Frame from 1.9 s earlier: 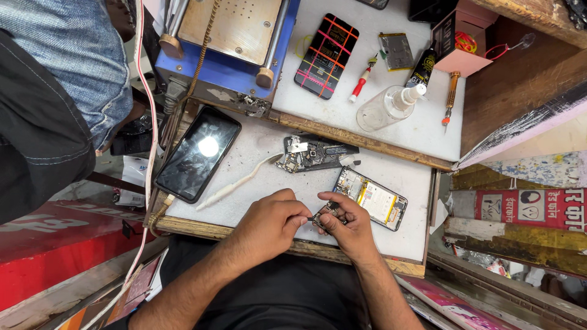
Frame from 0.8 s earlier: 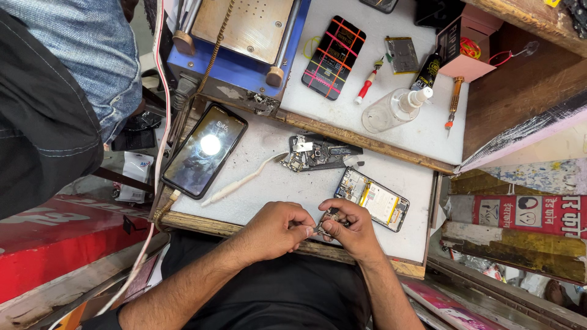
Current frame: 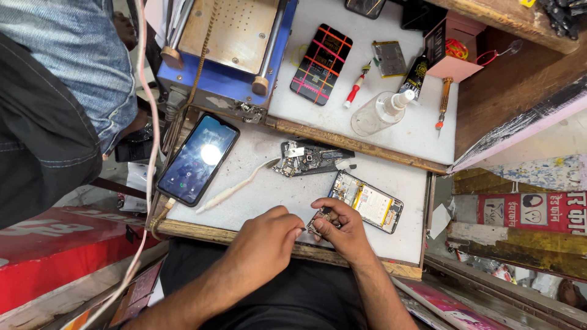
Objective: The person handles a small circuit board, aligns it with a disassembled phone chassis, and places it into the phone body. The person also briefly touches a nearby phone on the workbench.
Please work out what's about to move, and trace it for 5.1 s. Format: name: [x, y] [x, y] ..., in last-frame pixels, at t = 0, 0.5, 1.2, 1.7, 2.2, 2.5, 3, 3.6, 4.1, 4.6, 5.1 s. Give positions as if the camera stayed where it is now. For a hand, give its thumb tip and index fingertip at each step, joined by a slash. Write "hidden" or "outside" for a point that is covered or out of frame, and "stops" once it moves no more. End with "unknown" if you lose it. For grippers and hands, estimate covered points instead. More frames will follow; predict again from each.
small circuit board: [321, 219] [337, 206] [343, 208] [344, 205] [349, 207] [350, 210] [351, 203] [322, 213] [302, 195] [314, 208] [312, 210]
left hand: [296, 232]/[299, 229] [239, 209]/[242, 200] [171, 192]/[167, 184] [213, 156]/[198, 129] [224, 162]/[200, 123] [232, 168]/[240, 151] [256, 187]/[253, 167] [304, 214]/[304, 204] [284, 199]/[283, 196] [297, 215]/[297, 209] [294, 218]/[297, 209]
right hand: [316, 222]/[314, 208] [330, 212]/[334, 194] [331, 212]/[340, 198] [331, 210]/[339, 197] [334, 212]/[340, 198] [332, 214]/[341, 203] [340, 205]/[343, 190] [315, 216]/[319, 183] [368, 209]/[367, 197] [323, 219]/[323, 200] [325, 218]/[326, 198]

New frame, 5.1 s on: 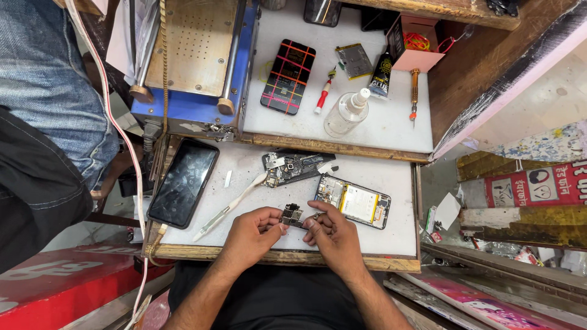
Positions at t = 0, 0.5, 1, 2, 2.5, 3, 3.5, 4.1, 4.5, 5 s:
white toothbrush: [231, 206] [231, 206] [231, 206] [230, 190] [211, 193] stops
thin grey metal plate: [275, 162] [275, 162] [275, 162] [275, 162] [279, 161] [268, 163] [298, 225] [288, 242] [284, 229] [289, 226]
left hand: [282, 227]/[285, 218] [281, 229]/[286, 219] [284, 228]/[287, 223] [245, 211]/[238, 194] [277, 170]/[272, 159] [268, 172]/[268, 157] [289, 224]/[294, 222] [283, 250]/[281, 227] [279, 238]/[274, 223] [282, 234]/[276, 220]
right hand: [310, 223]/[310, 204] [301, 231]/[302, 216] [302, 233]/[303, 220] [295, 232]/[293, 213] [311, 227]/[308, 207] [318, 224]/[313, 211] [308, 232]/[306, 224] [298, 247]/[299, 243] [307, 226]/[304, 221] [304, 232]/[302, 219]

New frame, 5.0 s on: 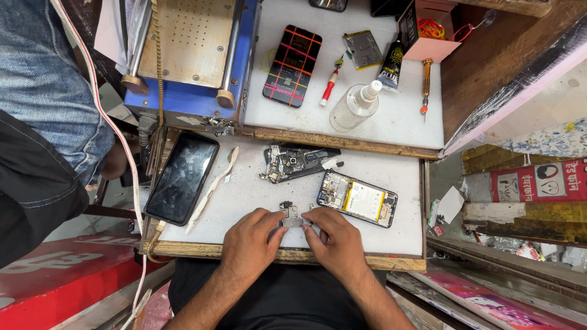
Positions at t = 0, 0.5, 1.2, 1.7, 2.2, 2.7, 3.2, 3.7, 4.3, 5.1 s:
small circuit board: [290, 212] [289, 214] [295, 218] [301, 217] [315, 220] [322, 227] [323, 234] [324, 233] [330, 243] [328, 281]
left hand: [285, 231]/[279, 215] [276, 221]/[272, 207] [286, 224]/[281, 199] [290, 225]/[288, 222] [304, 233]/[302, 224] [313, 235]/[312, 226] [311, 241]/[313, 229] [312, 238]/[313, 228] [317, 247]/[317, 233] [324, 276]/[322, 268]
right hand: [307, 229]/[306, 216] [300, 230]/[300, 220] [312, 226]/[323, 205] [309, 225]/[310, 220] [316, 229]/[313, 226] [324, 231]/[323, 226] [312, 239]/[314, 232] [312, 238]/[312, 230] [318, 248]/[319, 238] [327, 280]/[332, 272]

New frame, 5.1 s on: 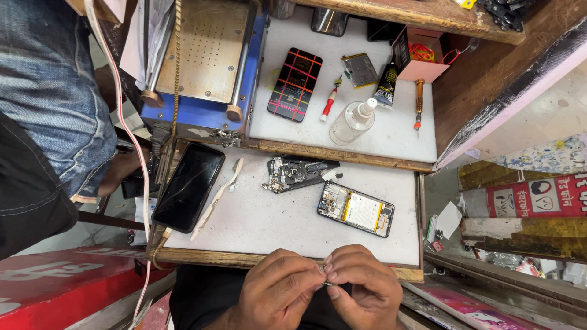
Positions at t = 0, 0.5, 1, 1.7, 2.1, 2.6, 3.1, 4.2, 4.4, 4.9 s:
small circuit board: [327, 280] [326, 280] [320, 266] [307, 236] [308, 234] [300, 239] [307, 233] [313, 255] [313, 253] [287, 218]
left hand: [324, 280]/[322, 272] [323, 279]/[319, 272] [312, 263]/[312, 257] [299, 239]/[300, 231] [302, 237]/[303, 233] [291, 238]/[294, 226] [297, 240]/[294, 231] [297, 250]/[302, 244] [298, 249]/[300, 243] [275, 226]/[280, 214]
right hand: [326, 285]/[331, 276] [327, 283]/[331, 276] [322, 270]/[323, 263] [307, 241]/[309, 238] [307, 240]/[308, 239] [308, 228]/[305, 223] [309, 234]/[309, 230] [312, 256]/[313, 252] [312, 255]/[315, 251] [333, 218]/[332, 203]

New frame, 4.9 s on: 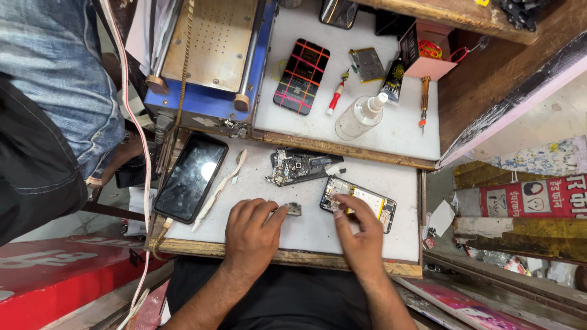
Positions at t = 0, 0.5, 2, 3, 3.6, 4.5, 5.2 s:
thin grey metal plate: hidden [256, 232] [249, 230] [296, 241] [289, 223] [286, 223] [284, 222]
small silver metal shield: [333, 169] [330, 166] [331, 164] [304, 215] hidden hidden hidden
left hand: [278, 218]/[283, 206] [265, 225]/[264, 213] [261, 220]/[261, 213] [284, 246]/[287, 232] [285, 233]/[280, 218] [269, 233]/[274, 219] [275, 230]/[273, 216]
right hand: [336, 212]/[337, 196] [333, 172]/[346, 173] [327, 172]/[336, 160] [299, 233]/[298, 213] [306, 227]/[305, 217] [297, 231]/[295, 218] [295, 232]/[293, 220]

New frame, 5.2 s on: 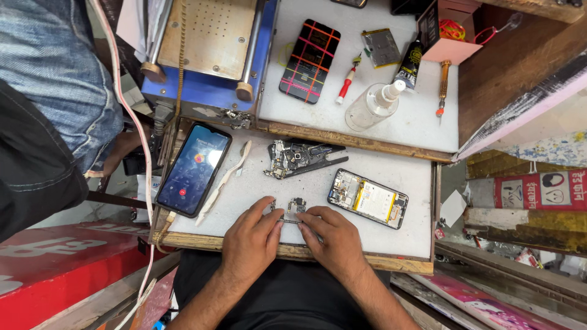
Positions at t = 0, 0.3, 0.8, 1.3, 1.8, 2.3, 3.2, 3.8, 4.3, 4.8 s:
small circuit board: [294, 209] [294, 209] [295, 210] [296, 210] [296, 216] [308, 225] [312, 220] [310, 212] stops
left hand: [281, 226]/[279, 211] [287, 226]/[284, 213] [284, 223]/[281, 211] [286, 221]/[281, 212] [286, 227]/[282, 199] [300, 229]/[298, 222] [303, 228]/[300, 226] [297, 214]/[297, 213] [301, 219]/[297, 215] [302, 222]/[299, 199]
right hand: [301, 228]/[299, 216] [301, 228]/[301, 214] [301, 224]/[301, 214] [303, 222]/[303, 212] [296, 229]/[304, 194] [309, 230]/[310, 222] [310, 229]/[313, 210] [314, 226]/[323, 190] [313, 225]/[326, 188] [313, 225]/[321, 192]

